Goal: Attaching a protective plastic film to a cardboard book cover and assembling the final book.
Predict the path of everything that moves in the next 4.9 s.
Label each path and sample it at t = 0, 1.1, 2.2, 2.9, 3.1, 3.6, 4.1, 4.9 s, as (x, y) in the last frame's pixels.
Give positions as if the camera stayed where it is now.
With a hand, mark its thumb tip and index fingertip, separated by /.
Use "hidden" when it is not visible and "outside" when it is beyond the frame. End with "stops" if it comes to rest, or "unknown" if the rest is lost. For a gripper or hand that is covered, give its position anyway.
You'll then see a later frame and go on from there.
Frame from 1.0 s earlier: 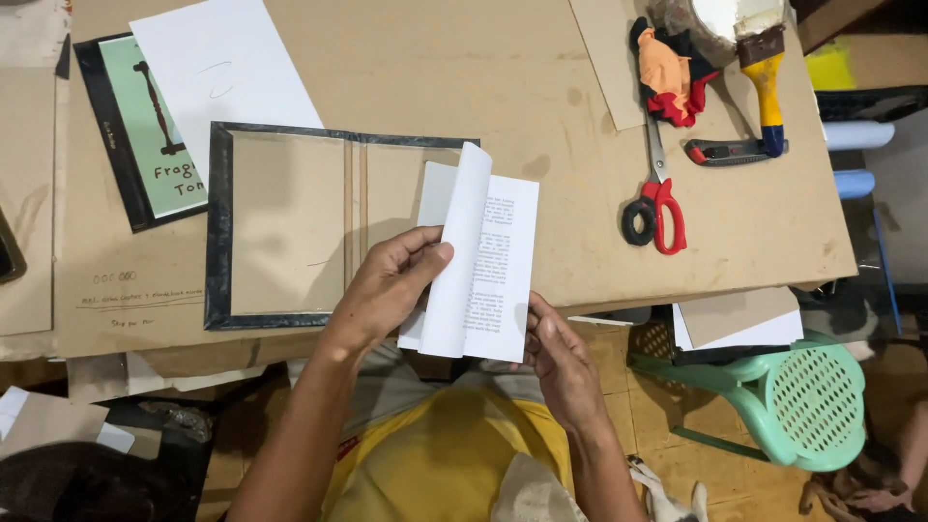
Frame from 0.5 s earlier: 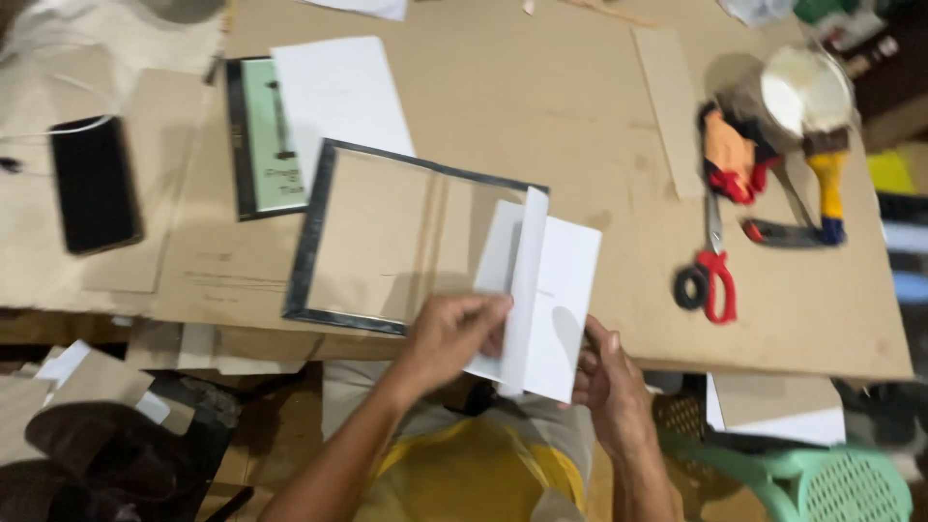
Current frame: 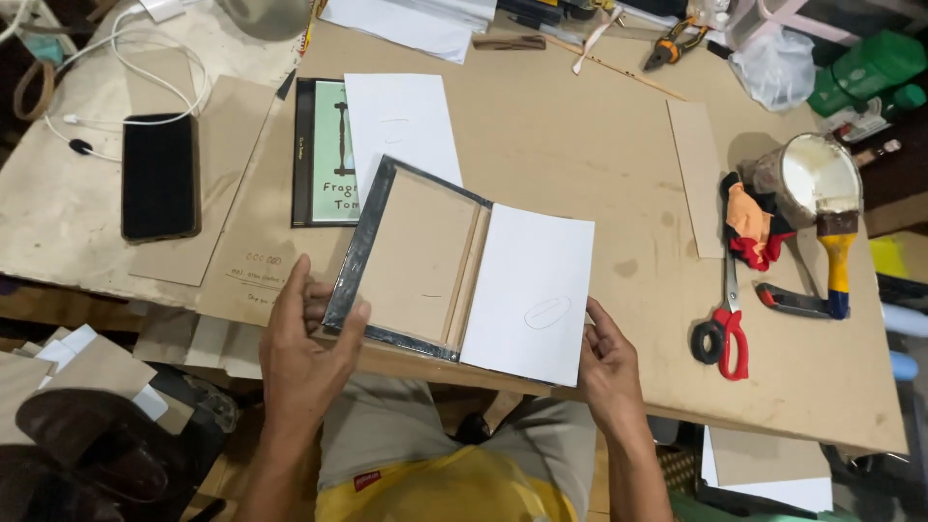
black-edged hardcover book cover ("the last chapter"): (450, 267) (452, 266) (525, 276) (528, 285) (525, 291) (545, 283) (563, 191) (569, 220)
left hand: (365, 314)/(303, 258) (463, 339)/(436, 287) (537, 363)/(552, 342) (531, 367)/(505, 303) (475, 286)/(458, 243) (499, 275)/(507, 264) (516, 257)/(517, 262) (520, 279)/(505, 252)
right hand: (574, 325)/(584, 293) (571, 327)/(579, 299) (576, 331)/(586, 302) (597, 327)/(594, 304) (580, 335)/(597, 309) (584, 326)/(616, 289) (598, 228)/(608, 205) (623, 257)/(624, 244)

